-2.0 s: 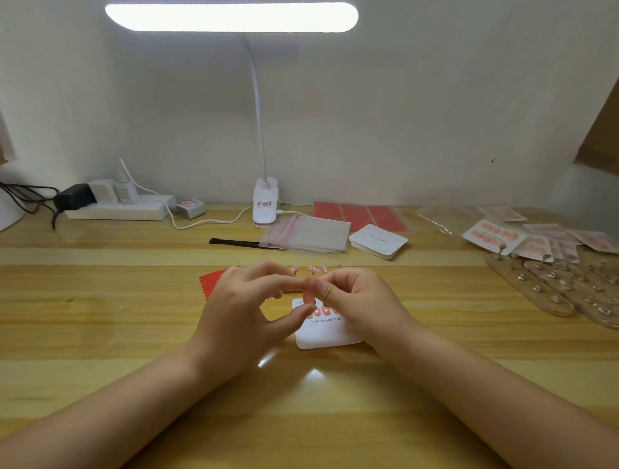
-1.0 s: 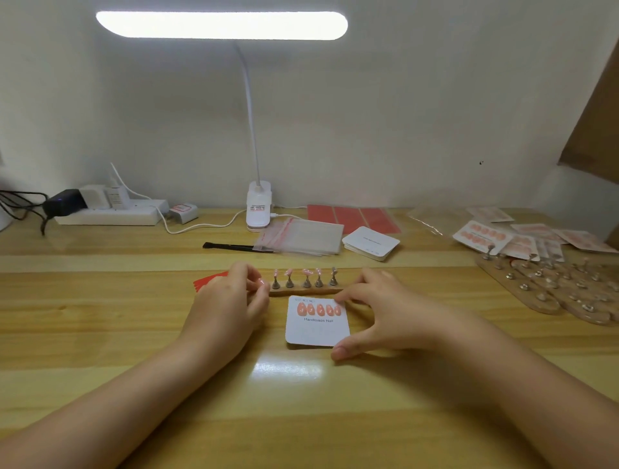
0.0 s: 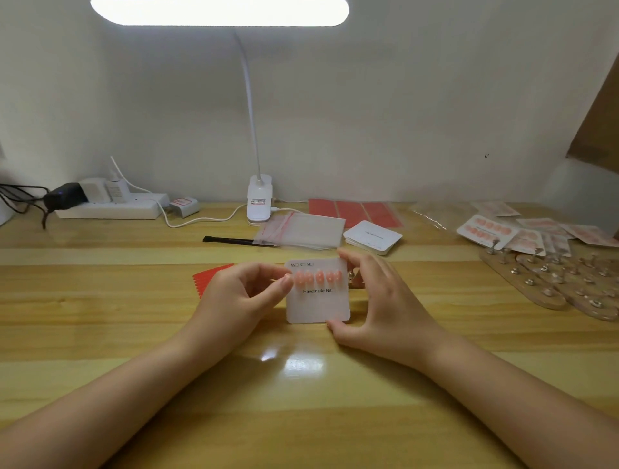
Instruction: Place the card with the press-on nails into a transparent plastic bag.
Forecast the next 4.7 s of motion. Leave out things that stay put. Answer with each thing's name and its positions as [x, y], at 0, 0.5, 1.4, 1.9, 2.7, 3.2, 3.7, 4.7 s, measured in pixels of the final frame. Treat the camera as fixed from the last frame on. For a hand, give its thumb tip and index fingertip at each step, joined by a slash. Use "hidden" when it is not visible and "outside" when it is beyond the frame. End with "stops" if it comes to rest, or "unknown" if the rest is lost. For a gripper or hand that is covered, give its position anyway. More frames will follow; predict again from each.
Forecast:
white card with pink press-on nails: [317, 290] [318, 284] [338, 267] [340, 273] [354, 265] [397, 250] [347, 286] [343, 323]
single pink press-on nail: [289, 277] [286, 265] [290, 270] [310, 297] [273, 285] [275, 288] stops
sheet of red adhesive strips: [211, 279] [211, 279] [211, 279] [211, 279] hidden hidden [230, 279] [271, 245]
left hand: [291, 281]/[294, 276] [287, 272]/[292, 257] [292, 276]/[291, 261] [310, 299]/[306, 284] [277, 283]/[275, 275] [279, 282]/[275, 279] [231, 258]/[228, 246] [280, 255]/[269, 207]
right hand: [325, 322]/[332, 250] [331, 285]/[333, 265] [342, 262]/[333, 261] [345, 262]/[333, 272] [361, 267]/[353, 263] [403, 249]/[397, 239] [341, 286]/[341, 269] [322, 262]/[326, 246]

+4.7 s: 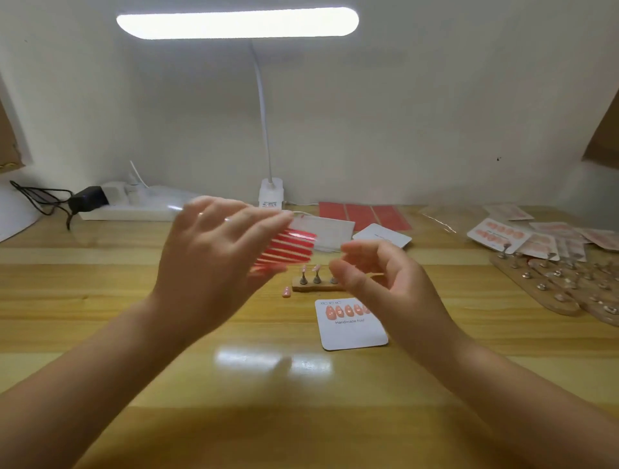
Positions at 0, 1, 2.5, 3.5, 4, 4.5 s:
sheet of red adhesive strips: [282, 248] [314, 260] [323, 333] [311, 296] [217, 267] [216, 273]
single red adhesive strip: hidden hidden hidden [334, 271] [346, 238] [322, 265]
left hand: [291, 257]/[281, 211] [308, 245]/[311, 245] [325, 291]/[324, 304] [305, 259]/[307, 276] [209, 238]/[180, 257] [323, 262]/[315, 254]
right hand: [331, 264]/[335, 249] [350, 241]/[375, 208] [326, 279]/[333, 281] [342, 258]/[341, 263] [366, 240]/[354, 235] [349, 290]/[323, 275]

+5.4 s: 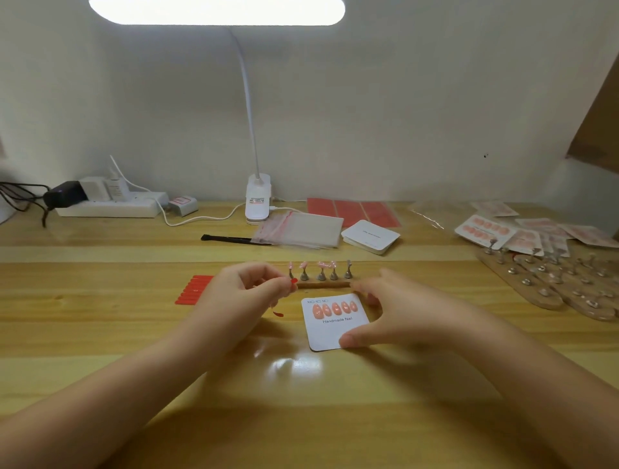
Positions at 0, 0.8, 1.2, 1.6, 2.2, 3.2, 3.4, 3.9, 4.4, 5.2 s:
white card with pink press-on nails: [336, 321] [316, 301] [306, 285] [318, 243] [311, 226] [309, 229] [310, 229] [298, 230] [305, 239] [330, 214]
single red adhesive strip: [288, 285] [297, 307] [285, 279] [294, 252] [306, 233] [311, 246] [315, 244] hidden hidden [328, 237]
left hand: [295, 277]/[299, 285] [297, 305]/[304, 314] [282, 279]/[291, 283] [295, 241]/[292, 265] [308, 218]/[306, 252] [317, 236]/[325, 252] [322, 235]/[326, 251] [315, 249]/[313, 265] [322, 252]/[310, 276] [314, 257]/[301, 253]
right hand: [336, 343]/[344, 300] [322, 320]/[327, 255] [333, 285]/[322, 291] [335, 247]/[325, 252] [338, 232]/[312, 238] [332, 237]/[305, 247] [331, 238]/[303, 249] [312, 260]/[297, 248] [316, 266]/[304, 258] [347, 238]/[339, 224]

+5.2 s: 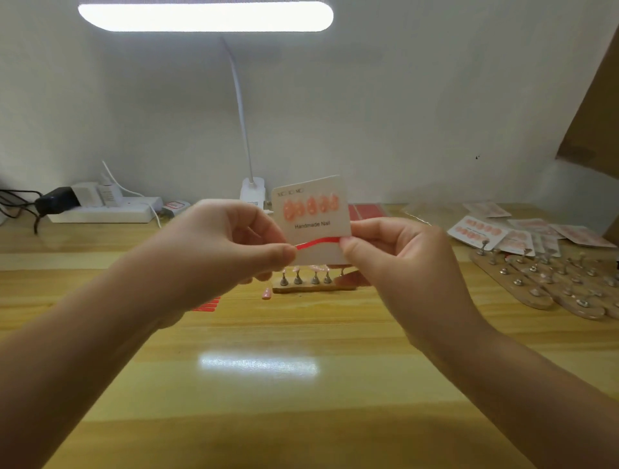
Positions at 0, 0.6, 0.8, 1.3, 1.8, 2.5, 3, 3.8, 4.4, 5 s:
white card with pink press-on nails: [312, 220] [313, 204] [309, 208] [305, 214] [308, 215] [309, 219] [304, 214] [300, 231] [303, 238] [304, 242]
single red adhesive strip: [317, 242] [318, 231] [312, 232] [306, 237] [310, 237] [313, 239] [299, 230] [304, 251] hidden hidden
left hand: [302, 261]/[292, 258] [292, 235]/[288, 246] [283, 232]/[281, 243] [278, 230]/[277, 245] [289, 235]/[275, 243] [287, 233]/[292, 247] [266, 215]/[274, 214] [302, 240]/[292, 264] [309, 263]/[300, 277] [311, 253]/[302, 272]
right hand: [337, 242]/[329, 228] [347, 223]/[339, 217] [342, 227]/[333, 219] [335, 235]/[324, 222] [338, 235]/[327, 220] [338, 240]/[330, 231] [329, 245]/[315, 231] [311, 261]/[292, 240] [311, 268]/[287, 248] [310, 269]/[291, 249]

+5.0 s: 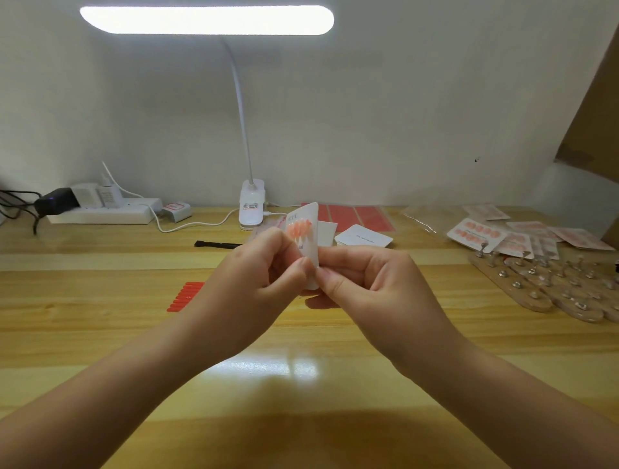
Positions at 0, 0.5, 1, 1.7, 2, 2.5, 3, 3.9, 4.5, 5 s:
white card with pink press-on nails: [304, 244] [303, 234] [297, 233] [297, 238] [302, 232] [323, 254] [322, 266] [328, 254] [333, 262] [329, 266]
single pink press-on nail: [265, 295] [265, 295] [265, 295] [265, 295] [265, 295] [265, 295] [265, 294] [294, 268] [302, 278] [304, 283]
single red adhesive strip: hidden [304, 252] [297, 250] [288, 247] [284, 246] [247, 254] hidden hidden hidden hidden
left hand: [311, 255]/[302, 273] [315, 255]/[308, 251] [307, 256]/[305, 253] [303, 256]/[297, 256] [276, 220]/[272, 231] [236, 244]/[225, 236] [268, 278]/[258, 268] [297, 272]/[297, 263] [305, 281]/[299, 265] [302, 281]/[299, 272]
right hand: [310, 271]/[291, 251] [317, 260]/[301, 245] [318, 262]/[301, 246] [322, 261]/[303, 249] [335, 257]/[318, 244] [349, 272]/[339, 263] [348, 283]/[340, 274] [351, 274]/[343, 265] [324, 286]/[320, 274] [321, 291]/[313, 279]

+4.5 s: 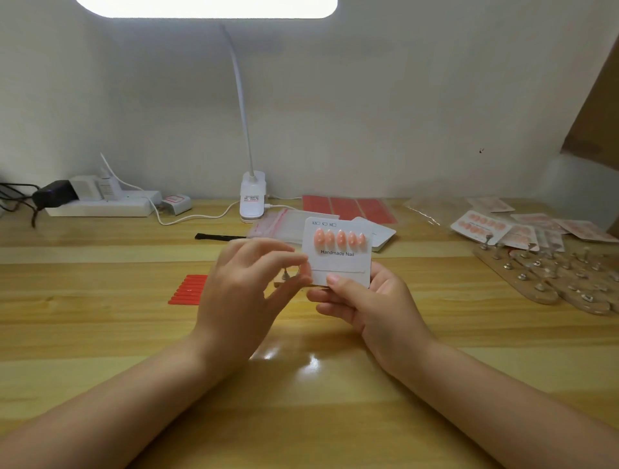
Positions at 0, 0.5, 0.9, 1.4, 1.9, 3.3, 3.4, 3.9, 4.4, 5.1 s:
white card with pink press-on nails: [337, 253] [332, 258] [335, 254] [329, 259] [326, 257] [322, 315] stops
single pink press-on nail: [306, 270] [307, 274] [311, 270] hidden hidden [302, 329] stops
wooden nail holder with metal pegs: [313, 280] [313, 280] [313, 280] [313, 280] [313, 280] [313, 280] [313, 280] [318, 279] [331, 291] [315, 282]
metal peg with pink nail: hidden hidden hidden hidden hidden [329, 270] [329, 270] [332, 264] [349, 271] [343, 270]
left hand: [308, 273]/[301, 257] [305, 273]/[301, 264] [303, 264]/[288, 231] [310, 274]/[311, 275] [306, 272]/[307, 274] [279, 281]/[276, 239] [280, 280]/[276, 239] [291, 278]/[285, 239] [315, 302]/[305, 263] [285, 278]/[279, 258]
right hand: [327, 278]/[323, 266] [324, 283]/[316, 271] [327, 280]/[321, 267] [320, 282]/[316, 268] [342, 256]/[323, 267] [321, 313]/[331, 270] [322, 312]/[331, 268] [345, 278]/[350, 286] [344, 273]/[348, 288] [340, 274]/[339, 277]

